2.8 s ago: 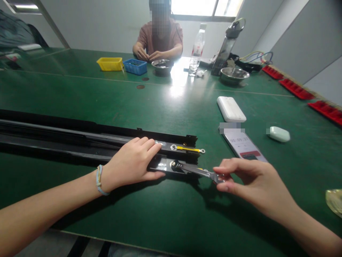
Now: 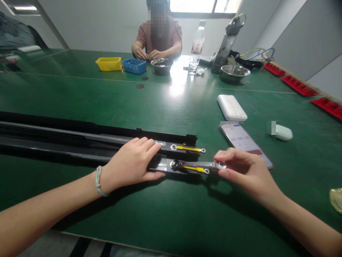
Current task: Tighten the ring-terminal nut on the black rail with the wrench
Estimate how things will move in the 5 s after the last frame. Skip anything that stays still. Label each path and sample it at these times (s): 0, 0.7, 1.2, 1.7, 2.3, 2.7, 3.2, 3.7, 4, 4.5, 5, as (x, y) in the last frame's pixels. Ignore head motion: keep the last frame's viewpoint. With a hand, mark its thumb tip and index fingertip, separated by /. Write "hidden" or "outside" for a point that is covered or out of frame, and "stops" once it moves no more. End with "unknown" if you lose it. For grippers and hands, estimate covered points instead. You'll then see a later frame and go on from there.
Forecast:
silver combination wrench: (199, 165) (197, 164) (197, 156) (202, 165) (204, 157) (201, 155) (202, 162) (201, 167) (196, 157) (198, 161) (199, 169)
right hand: (215, 170)/(217, 163) (212, 171)/(212, 161) (214, 153)/(209, 143) (216, 173)/(217, 164) (218, 155)/(213, 145) (218, 151)/(209, 142) (216, 164)/(213, 154) (214, 176)/(214, 164) (214, 156)/(208, 145) (212, 165)/(212, 158) (212, 182)/(213, 172)

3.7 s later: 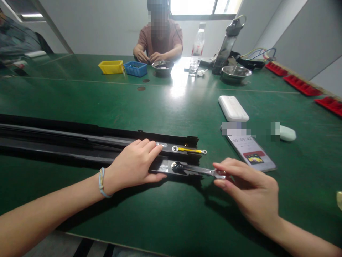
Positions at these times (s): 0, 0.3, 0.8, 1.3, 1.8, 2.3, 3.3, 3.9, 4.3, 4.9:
silver combination wrench: (199, 170) (196, 160) (197, 164) (198, 171) (197, 157) (197, 158) (198, 163) (197, 161) (197, 169) (198, 167)
right hand: (211, 178)/(211, 167) (212, 159)/(206, 148) (211, 168)/(210, 160) (210, 184)/(211, 175) (214, 155)/(208, 143) (214, 157)/(212, 150) (215, 167)/(215, 161) (213, 162)/(214, 156) (212, 175)/(218, 175) (213, 173)/(215, 169)

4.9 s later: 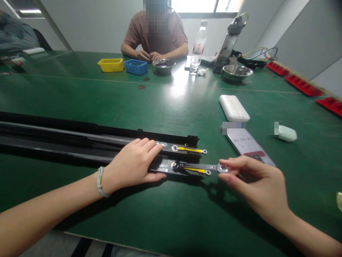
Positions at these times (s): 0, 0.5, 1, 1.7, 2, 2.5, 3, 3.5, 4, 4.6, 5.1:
silver combination wrench: (200, 167) (198, 158) (200, 166) (199, 165) (198, 156) (202, 159) (201, 157) (206, 161) (207, 181) (205, 161) (203, 153)
left hand: (164, 172)/(161, 149) (164, 173)/(161, 151) (163, 172)/(159, 150) (162, 175)/(158, 151) (162, 174)/(158, 149) (162, 168)/(158, 145) (162, 173)/(157, 146) (164, 180)/(159, 150) (163, 181)/(159, 151) (164, 179)/(160, 149) (164, 169)/(161, 142)
right hand: (217, 173)/(219, 169) (218, 156)/(213, 148) (218, 172)/(219, 168) (219, 166)/(217, 158) (219, 154)/(213, 144) (221, 162)/(225, 160) (226, 155)/(220, 147) (233, 159)/(226, 151) (229, 194)/(240, 195) (228, 159)/(223, 147) (226, 153)/(222, 147)

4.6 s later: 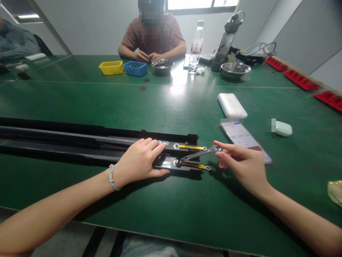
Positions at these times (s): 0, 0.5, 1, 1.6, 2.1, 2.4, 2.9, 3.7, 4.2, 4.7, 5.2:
silver combination wrench: (198, 154) (197, 149) (200, 153) (192, 136) (189, 130) (187, 128) (186, 132) (185, 130) (180, 135) (181, 129) (182, 129)
left hand: (168, 169)/(164, 147) (167, 162)/(164, 142) (170, 159)/(167, 137) (173, 151)/(168, 132) (169, 148)/(171, 135) (169, 145)/(169, 132) (169, 144)/(170, 131) (168, 144)/(168, 131) (164, 144)/(165, 131) stops
right hand: (214, 152)/(211, 143) (212, 148)/(211, 143) (212, 158)/(218, 158) (205, 131)/(203, 128) (200, 127)/(198, 123) (196, 125)/(197, 122) (196, 135)/(198, 129) (195, 130)/(194, 123) (189, 141)/(189, 133) (191, 125)/(190, 121) (193, 129)/(192, 123)

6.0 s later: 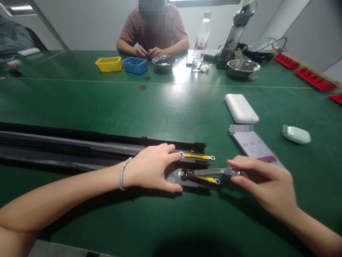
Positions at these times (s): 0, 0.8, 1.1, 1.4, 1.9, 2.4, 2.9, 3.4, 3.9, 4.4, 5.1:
silver combination wrench: (209, 172) (213, 179) (213, 185) (213, 180) (205, 168) (212, 180) (212, 177) (210, 169) (213, 183) (212, 169) (213, 171)
right hand: (228, 176)/(228, 166) (230, 186)/(234, 179) (228, 201)/(235, 193) (228, 191)/(232, 182) (223, 166)/(217, 153) (228, 189)/(231, 179) (227, 182)/(228, 173) (229, 168)/(223, 158) (227, 198)/(230, 189) (229, 168)/(222, 156) (231, 175)/(232, 170)

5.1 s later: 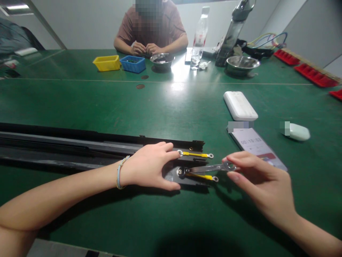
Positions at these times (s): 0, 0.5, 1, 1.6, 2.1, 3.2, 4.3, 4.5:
silver combination wrench: (207, 168) (207, 174) (202, 165) (207, 176) (203, 166) (207, 178) (206, 176) (205, 171)
right hand: (227, 172)/(228, 166) (225, 181)/(230, 172) (223, 164)/(223, 154) (225, 188)/(233, 178) (223, 165)/(221, 157) (222, 193)/(235, 190) (224, 187)/(231, 177) (222, 178)/(228, 167)

